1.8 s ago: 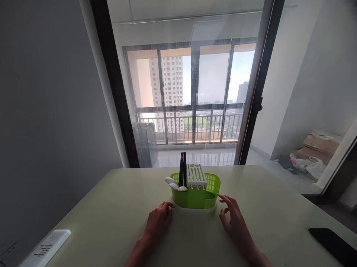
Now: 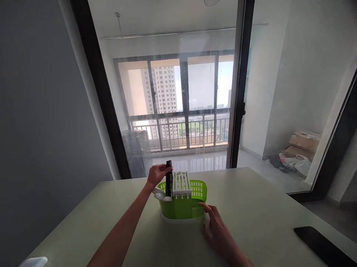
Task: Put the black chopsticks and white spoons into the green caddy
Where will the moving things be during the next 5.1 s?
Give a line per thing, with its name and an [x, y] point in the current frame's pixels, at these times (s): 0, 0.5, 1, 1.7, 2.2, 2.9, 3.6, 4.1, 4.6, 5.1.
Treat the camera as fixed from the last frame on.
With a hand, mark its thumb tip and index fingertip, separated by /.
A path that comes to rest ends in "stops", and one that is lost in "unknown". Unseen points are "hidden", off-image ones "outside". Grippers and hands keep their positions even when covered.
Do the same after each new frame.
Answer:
bunch of black chopsticks: [169, 180] [167, 172] [146, 157] [111, 239] [109, 245] [106, 245] stops
left hand: [173, 168]/[172, 167] [168, 156]/[166, 155] [133, 144]/[133, 144] [118, 216]/[115, 217] [117, 225]/[113, 227] [116, 213]/[100, 226] [111, 208]/[92, 227] [132, 189]/[131, 183] [168, 205]/[170, 189] [173, 210]/[177, 199]

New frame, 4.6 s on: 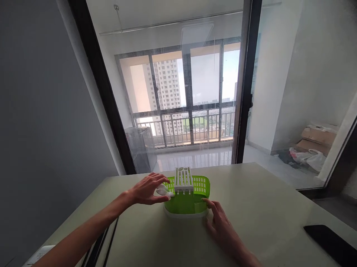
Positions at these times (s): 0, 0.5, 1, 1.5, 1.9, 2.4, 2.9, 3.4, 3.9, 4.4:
bunch of white spoons: [163, 192] [168, 193] [169, 196] [167, 194] [163, 190] [135, 173] [124, 235] [124, 243] [123, 248] [125, 239]
left hand: [169, 200]/[172, 185] [174, 205]/[179, 194] [176, 202]/[177, 199] [173, 199]/[176, 197] [170, 194]/[169, 193] [134, 160]/[133, 173] [138, 217]/[124, 224] [145, 224]/[131, 226] [146, 218]/[134, 223] [191, 186]/[189, 176]

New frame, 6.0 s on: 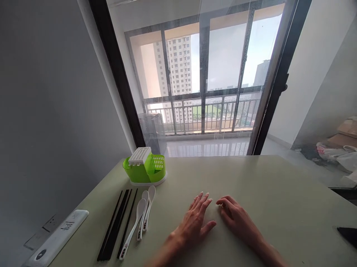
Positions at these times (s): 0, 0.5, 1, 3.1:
left hand: [214, 226]/[213, 200] [211, 225]/[215, 209] [209, 227]/[213, 209] [118, 225]/[110, 215]

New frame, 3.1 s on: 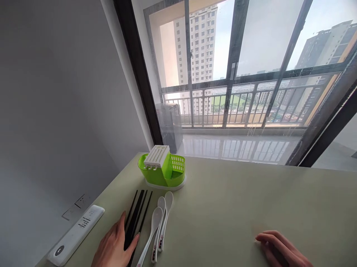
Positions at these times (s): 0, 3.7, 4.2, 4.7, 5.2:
bunch of black chopsticks: [134, 221] [175, 213] [228, 223] [231, 216] [227, 232]
left hand: [133, 229]/[125, 213] [174, 182]/[175, 195] [233, 198]/[231, 214] [239, 218]/[238, 233] [231, 241]/[231, 236]

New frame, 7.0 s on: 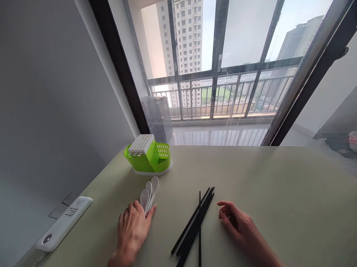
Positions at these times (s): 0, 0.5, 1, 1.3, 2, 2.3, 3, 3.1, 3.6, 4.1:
bunch of white spoons: [146, 203] [147, 201] [164, 198] [217, 209] [231, 217] [231, 215] [232, 223] stops
green utensil caddy: [148, 156] [148, 156] [148, 156] [148, 156] [148, 156] [148, 156] [148, 156] [146, 154] [153, 156] [214, 161]
left hand: [151, 205]/[140, 212] [146, 206]/[143, 214] [162, 208]/[163, 216] [209, 218]/[210, 218] [223, 225]/[223, 219] [220, 225]/[222, 220] [195, 180]/[186, 168] [168, 159]/[160, 148] [153, 151]/[153, 143] [236, 165]/[226, 147]
right hand: [221, 214]/[218, 209] [222, 215]/[217, 210] [221, 212]/[217, 208] [239, 198]/[231, 186] [234, 198]/[228, 189] [235, 198]/[228, 189] [250, 190]/[243, 188] [251, 190]/[243, 188] [248, 191]/[242, 189] [246, 194]/[241, 191]

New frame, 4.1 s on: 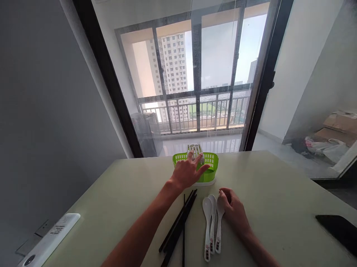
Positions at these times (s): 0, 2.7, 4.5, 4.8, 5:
pair of black chopsticks: hidden [182, 211] [154, 193] [153, 186] [151, 183]
left hand: [208, 167]/[202, 154] [176, 223]/[170, 221] [153, 191]/[155, 195] [153, 187]/[154, 185] [154, 188]/[155, 188]

